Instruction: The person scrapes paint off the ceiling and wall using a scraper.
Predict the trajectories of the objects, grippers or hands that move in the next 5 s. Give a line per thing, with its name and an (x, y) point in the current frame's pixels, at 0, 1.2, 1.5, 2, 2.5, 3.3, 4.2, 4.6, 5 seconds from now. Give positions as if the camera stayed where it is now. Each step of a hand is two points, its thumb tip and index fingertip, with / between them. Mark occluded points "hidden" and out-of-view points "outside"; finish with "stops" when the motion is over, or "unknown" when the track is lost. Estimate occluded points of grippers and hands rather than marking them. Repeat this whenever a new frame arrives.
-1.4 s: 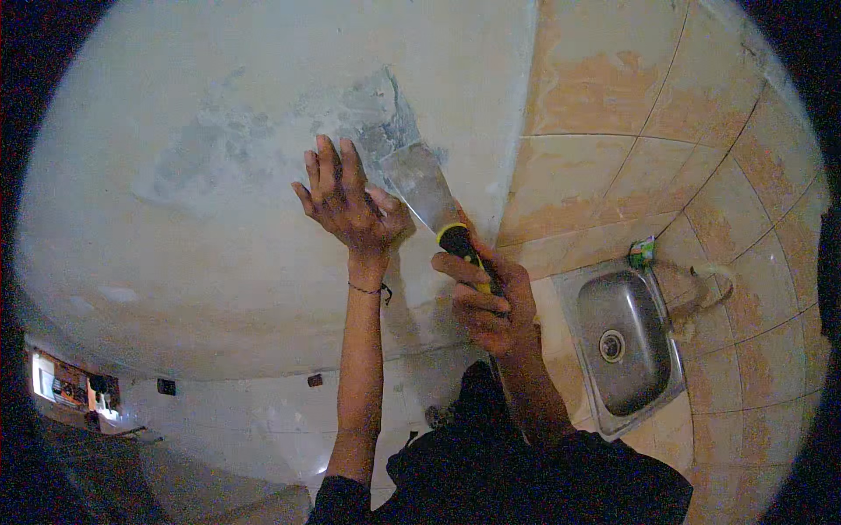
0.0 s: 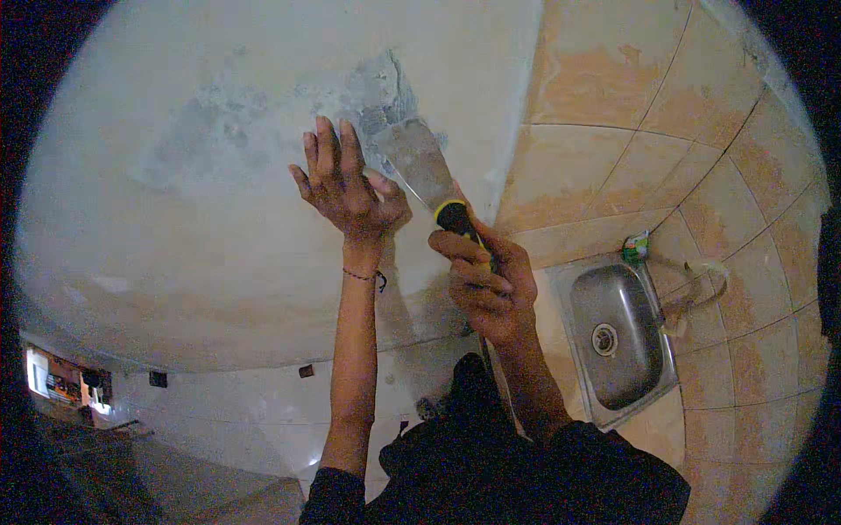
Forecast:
metal scraper with black and yellow handle: (442, 202) (469, 221) (449, 217) (438, 217) (435, 207) (437, 199) (431, 189) (431, 199) (453, 235)
right hand: (482, 219)/(473, 231) (471, 245)/(473, 224) (476, 232)/(453, 207) (468, 238)/(447, 220) (471, 230)/(454, 221) (475, 226)/(462, 221) (466, 218)/(454, 219) (463, 227)/(455, 235) (485, 256)/(461, 254)

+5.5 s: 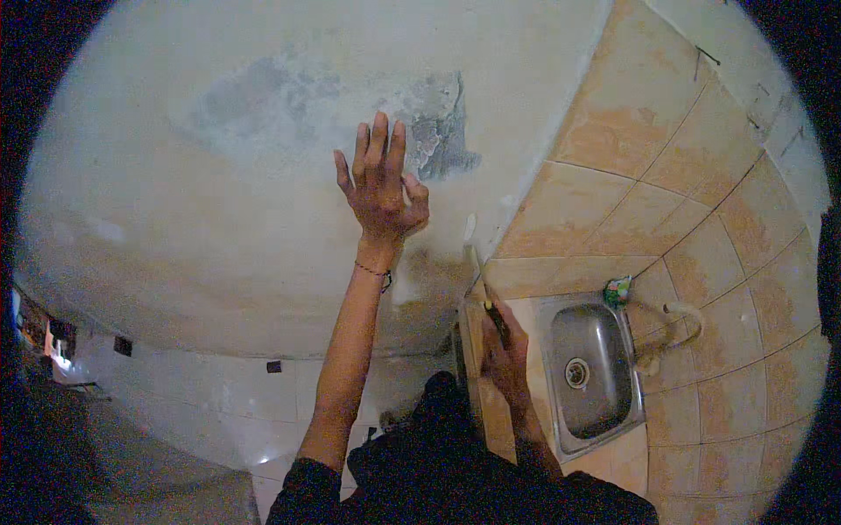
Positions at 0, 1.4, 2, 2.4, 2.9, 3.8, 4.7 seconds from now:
metal scraper with black and yellow handle: (488, 301) (486, 250) (447, 232) (475, 217) (465, 216) (473, 230) (471, 214)
left hand: (406, 174)/(398, 123) (410, 173)/(405, 123) (401, 176)/(398, 135) (397, 182)/(388, 139) (402, 178)/(405, 138) (395, 180)/(399, 143) (399, 186)/(392, 146)
right hand: (486, 320)/(489, 294) (493, 279)/(492, 239) (476, 251)/(454, 252) (488, 238)/(479, 210) (460, 244)/(469, 211) (498, 258)/(487, 228) (506, 239)/(484, 202)

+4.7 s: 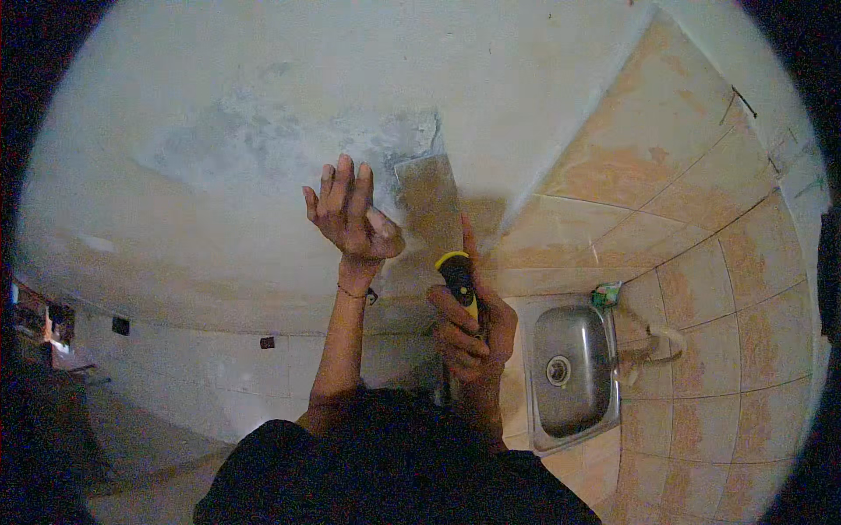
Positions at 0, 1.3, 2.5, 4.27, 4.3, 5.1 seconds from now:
metal scraper with black and yellow handle: (447, 245) (456, 248) (455, 242) (447, 255) (443, 255) (431, 253)
right hand: (480, 278)/(462, 230) (486, 275)/(472, 229) (480, 278)/(462, 242) (467, 283)/(456, 249) (467, 277)/(455, 239) (459, 277)/(437, 280)

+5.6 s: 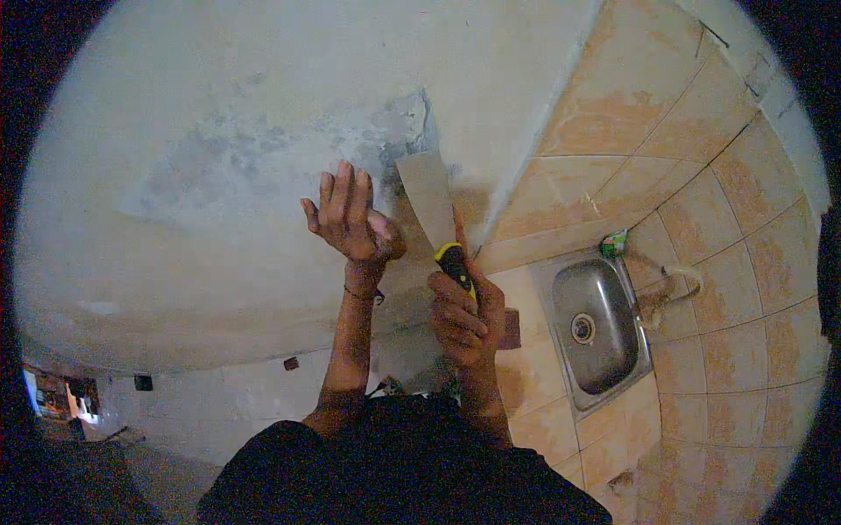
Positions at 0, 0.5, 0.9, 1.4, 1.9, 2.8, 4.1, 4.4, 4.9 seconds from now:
metal scraper with black and yellow handle: (444, 238) (447, 236) (450, 226) (454, 220) (464, 254) (431, 233) (443, 235) stops
left hand: (368, 209)/(361, 171) (371, 210)/(362, 169) (370, 211)/(360, 168) (372, 209)/(359, 170) (377, 194)/(360, 164) (368, 195)/(366, 163) (371, 189)/(367, 164) (373, 195)/(365, 164) (374, 195)/(368, 161)
right hand: (470, 260)/(464, 276) (471, 259)/(467, 255) (476, 251)/(468, 259) (479, 243)/(465, 249) (459, 283)/(467, 260) (447, 242)/(422, 267) (465, 247)/(442, 275) (464, 252)/(440, 280) (461, 247)/(440, 271)

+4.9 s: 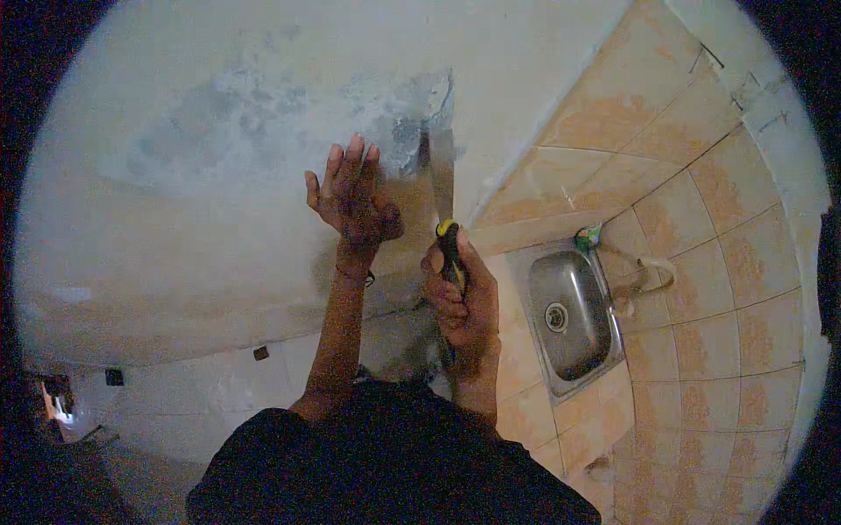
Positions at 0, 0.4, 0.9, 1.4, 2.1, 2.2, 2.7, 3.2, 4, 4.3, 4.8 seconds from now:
metal scraper with black and yellow handle: (445, 215) (448, 210) (438, 260) (437, 237) (477, 206) (468, 228) (467, 209) (496, 210) (435, 216) (425, 212) (434, 210)
left hand: (374, 177)/(369, 142) (374, 176)/(371, 141) (397, 179)/(370, 144) (373, 185)/(378, 146) (386, 194)/(395, 151) (381, 197)/(389, 156) (376, 191)/(371, 153) (378, 191)/(366, 151) (367, 187)/(363, 147) stops
right hand: (461, 231)/(440, 253) (467, 227)/(444, 254) (455, 269)/(430, 284) (458, 248)/(432, 268) (491, 225)/(462, 246) (485, 242)/(457, 266) (483, 222)/(453, 246) (507, 224)/(469, 229) (459, 231)/(428, 245) (447, 230)/(430, 244) (458, 230)/(449, 239)

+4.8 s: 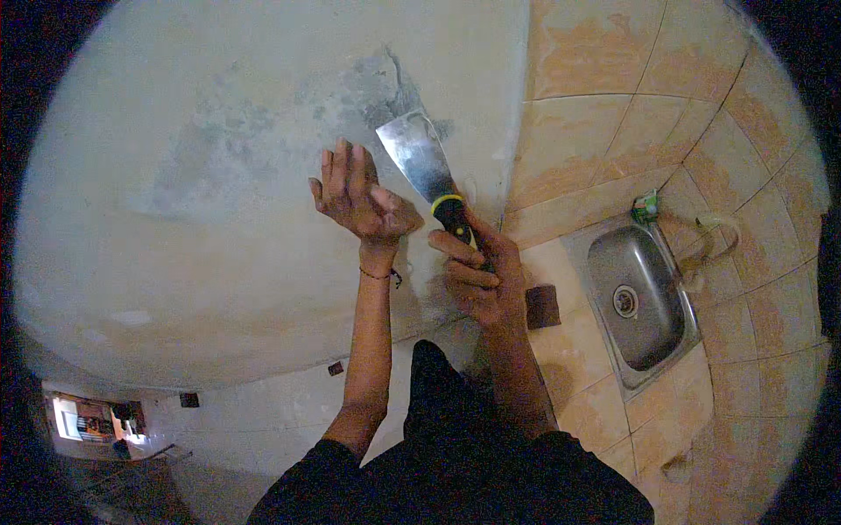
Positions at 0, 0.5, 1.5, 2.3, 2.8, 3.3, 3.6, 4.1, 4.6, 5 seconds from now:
metal scraper with black and yellow handle: (440, 193) (442, 189) (443, 189) (449, 192) (445, 177) (482, 205) (473, 219) (473, 196) stops
left hand: (374, 182)/(355, 146) (374, 182)/(352, 144) (374, 182)/(355, 145) (371, 183)/(354, 145) (371, 182)/(358, 146) (372, 181)/(356, 143) (345, 175)/(317, 134) (334, 178)/(315, 135) (345, 175)/(315, 134) (348, 177)/(311, 135)
right hand: (472, 210)/(460, 220) (477, 210)/(474, 228) (484, 208)/(478, 228) (485, 207)/(484, 235) (484, 202)/(477, 220) (507, 224)/(482, 223) (499, 228)/(479, 205) (493, 212)/(480, 181) (494, 211)/(484, 172) (489, 208)/(480, 173)

